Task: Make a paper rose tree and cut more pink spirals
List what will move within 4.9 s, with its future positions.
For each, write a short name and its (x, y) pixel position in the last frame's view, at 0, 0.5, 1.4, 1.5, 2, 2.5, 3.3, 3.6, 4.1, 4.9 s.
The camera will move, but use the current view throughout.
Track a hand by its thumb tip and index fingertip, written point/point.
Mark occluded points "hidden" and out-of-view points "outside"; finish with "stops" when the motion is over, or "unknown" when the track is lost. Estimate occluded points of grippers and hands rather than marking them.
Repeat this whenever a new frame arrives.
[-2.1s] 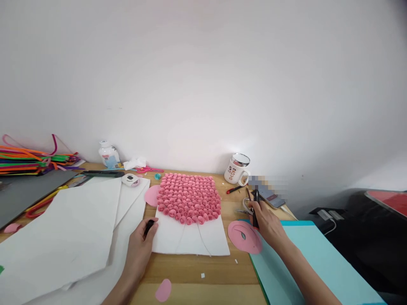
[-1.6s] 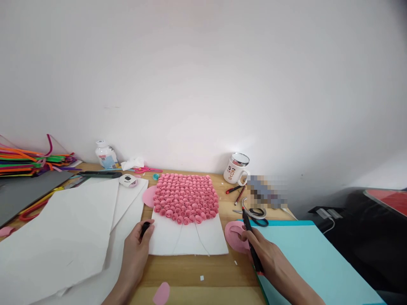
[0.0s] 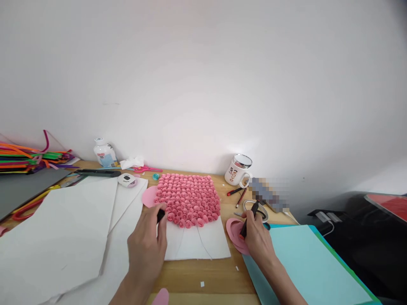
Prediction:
black dual-tip orange marker: (250, 219) (248, 197) (291, 248) (296, 249) (219, 248) (209, 254) (208, 260) (207, 271) (222, 263) (218, 267)
black marker cap: (160, 214) (187, 181) (162, 219) (163, 218) (168, 221) (167, 222) (168, 221) (168, 221) (169, 225) (172, 236)
black marker cap: (244, 232) (242, 208) (285, 259) (293, 264) (244, 257) (227, 273) (225, 282) (227, 294) (250, 277) (232, 297)
pink paper spiral: (237, 234) (236, 209) stops
left hand: (165, 217)/(166, 205) (198, 180)/(196, 185) (169, 212)/(170, 221) (172, 211)/(169, 222) (172, 214)/(168, 225) (173, 214)/(166, 226) (174, 215)/(168, 226) (174, 215)/(168, 226) (176, 217)/(170, 229) (177, 229)/(173, 238)
right hand: (253, 231)/(243, 220) (247, 206)/(244, 198) (275, 242)/(282, 240) (280, 240)/(285, 237) (213, 238)/(205, 241) (200, 246)/(195, 240) (199, 253)/(194, 244) (198, 264)/(193, 253) (214, 263)/(210, 260) (214, 259)/(205, 247)

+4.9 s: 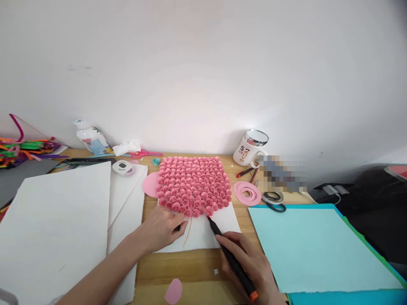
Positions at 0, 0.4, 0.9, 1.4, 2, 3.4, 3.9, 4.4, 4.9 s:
black dual-tip orange marker: (231, 258) (228, 255) (231, 257) (236, 268) (252, 296) (226, 257) (231, 268) (216, 259) (214, 275)
black marker cap: (251, 291) (244, 286) (249, 291) outside outside (240, 292) outside (233, 292) outside
right hand: (227, 249)/(216, 238) (226, 249)/(213, 236) (229, 257)/(216, 240) (233, 269)/(220, 251) (246, 290)/(234, 271) (223, 254)/(217, 237) (224, 261)/(215, 244) (210, 257)/(203, 239) (210, 268)/(202, 252)

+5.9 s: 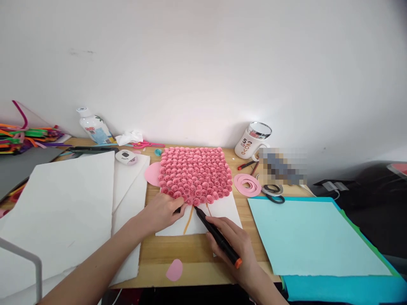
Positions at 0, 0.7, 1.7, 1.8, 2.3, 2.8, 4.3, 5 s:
black dual-tip orange marker: (218, 237) (218, 277) (231, 232) (230, 231) (234, 233) (225, 225) (242, 242) (234, 216)
black marker cap: (177, 210) (178, 209) (180, 214) (180, 214) hidden hidden (167, 195) (170, 201)
black marker cap: (235, 259) outside (257, 247) (256, 247) (261, 250) (248, 242) (274, 249) (257, 223)
left hand: (184, 204)/(178, 212) (183, 204)/(178, 212) (186, 205)/(180, 213) (186, 206)/(185, 212) (181, 208)/(196, 199) (180, 208)/(195, 199) (173, 185)/(176, 175) (174, 189)/(182, 182)
right hand: (213, 236)/(206, 220) (215, 273)/(205, 255) (222, 228)/(216, 222) (222, 229)/(216, 222) (225, 231)/(219, 223) (218, 224)/(212, 216) (227, 243)/(221, 237) (225, 218)/(224, 215)

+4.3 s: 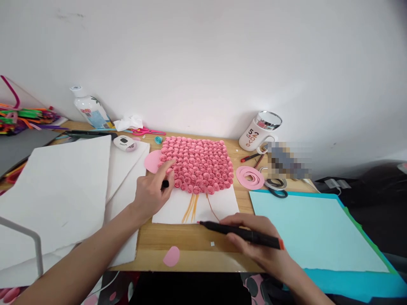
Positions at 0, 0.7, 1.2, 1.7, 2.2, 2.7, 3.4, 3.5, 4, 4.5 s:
black dual-tip orange marker: (242, 234) (234, 208) (244, 211) (246, 210) (247, 206) (246, 205) (237, 215) (239, 220) (239, 219) (240, 196)
black marker cap: (165, 184) (168, 189) (169, 189) (169, 190) (169, 189) (169, 189) (170, 189) (170, 189) (169, 189) (187, 188)
black marker cap: (275, 243) (258, 216) (270, 214) (272, 213) (274, 209) (273, 211) (260, 229) (265, 234) (264, 234) (271, 198)
left hand: (172, 173)/(175, 163) (172, 178)/(181, 170) (173, 177)/(182, 168) (173, 178)/(182, 168) (173, 177)/(182, 169) (172, 178)/(182, 171) (174, 178)/(183, 171) (174, 178)/(183, 171) (174, 178)/(182, 171) (187, 187)/(196, 181)
right hand: (225, 234)/(219, 228) (224, 209)/(224, 206) (230, 207)/(230, 209) (233, 208)/(233, 211) (234, 202)/(235, 207) (234, 202)/(231, 203) (223, 213)/(223, 207) (225, 218)/(224, 213) (225, 215)/(224, 213) (239, 202)/(234, 194)

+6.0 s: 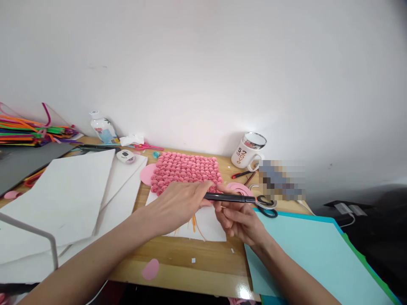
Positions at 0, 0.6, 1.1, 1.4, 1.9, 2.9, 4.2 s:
black dual-tip orange marker: (226, 197) (233, 210) (233, 209) (229, 210) (228, 217) (229, 219) (224, 216)
black marker cap: (250, 200) (253, 202) (255, 195) (249, 195) (250, 206) (245, 204) (245, 209)
black marker cap: hidden (212, 218) (160, 169) (113, 125) hidden hidden hidden
left hand: (213, 205)/(212, 195) (220, 219)/(214, 233) (217, 207)/(215, 210) (127, 103)/(139, 107) (172, 236)/(170, 227) (173, 236)/(166, 229) (173, 238)/(167, 230)
right hand: (231, 207)/(215, 192) (226, 205)/(218, 215) (233, 197)/(224, 205) (234, 198)/(219, 211) (218, 221)/(211, 219) (216, 223)/(213, 225) (214, 223)/(209, 222)

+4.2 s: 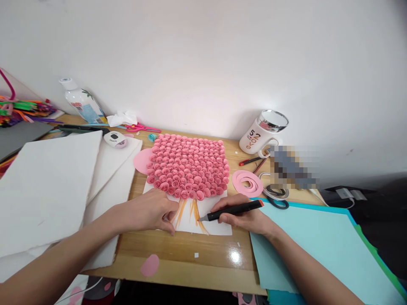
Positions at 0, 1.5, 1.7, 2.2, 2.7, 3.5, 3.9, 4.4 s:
right hand: (219, 219)/(213, 217) (222, 221)/(218, 223) (222, 221)/(219, 223) (222, 220)/(218, 222) (222, 222)/(216, 222) (222, 219)/(216, 219) (223, 222)/(214, 213) (218, 217)/(211, 209)

